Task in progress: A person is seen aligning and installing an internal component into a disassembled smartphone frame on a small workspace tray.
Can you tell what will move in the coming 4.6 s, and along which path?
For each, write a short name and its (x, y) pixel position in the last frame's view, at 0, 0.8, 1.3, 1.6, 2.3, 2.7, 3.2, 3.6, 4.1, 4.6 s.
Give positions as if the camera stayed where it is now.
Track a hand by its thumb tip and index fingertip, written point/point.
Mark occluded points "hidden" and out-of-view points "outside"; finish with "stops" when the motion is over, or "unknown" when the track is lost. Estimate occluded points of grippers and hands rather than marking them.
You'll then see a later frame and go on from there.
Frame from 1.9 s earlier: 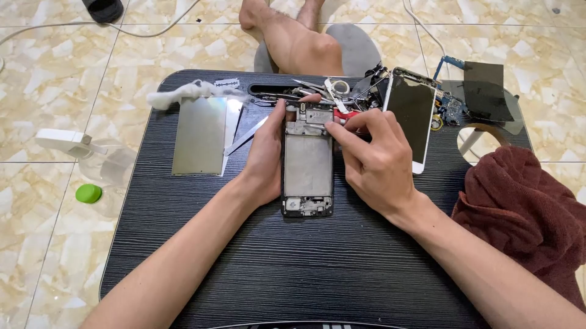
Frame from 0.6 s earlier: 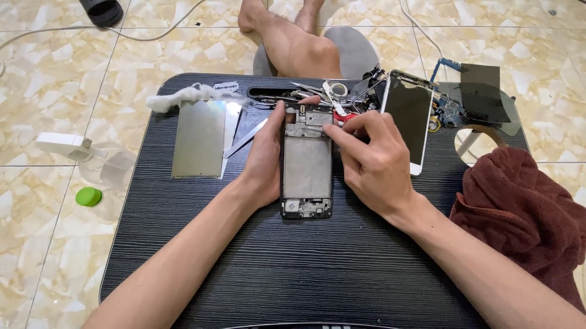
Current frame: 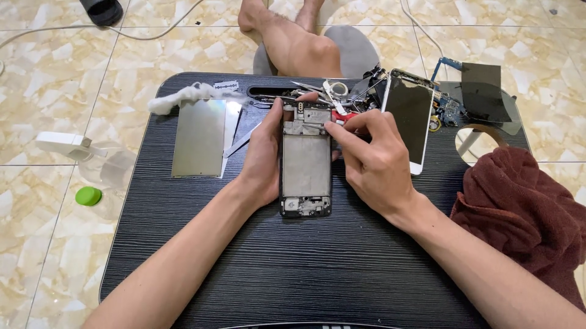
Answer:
right hand: (341, 134)/(325, 125) (336, 135)/(322, 126) (336, 136)/(320, 128) (338, 135)/(319, 128) (330, 139)/(317, 129) (332, 136)/(320, 126) (332, 137)/(320, 126) (335, 135)/(324, 125) stops

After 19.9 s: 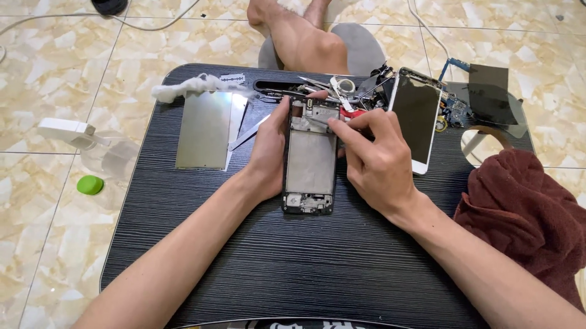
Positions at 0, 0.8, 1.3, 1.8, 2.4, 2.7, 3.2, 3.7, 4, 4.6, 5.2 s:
left hand: (286, 95)/(329, 88) (284, 94)/(326, 88) (286, 95)/(327, 89) (286, 95)/(330, 89) (298, 103)/(335, 97) (300, 106)/(336, 95) (294, 109)/(328, 112) (300, 104)/(337, 110) (303, 106)/(338, 107) (299, 110)/(337, 107) (305, 107)/(338, 109)

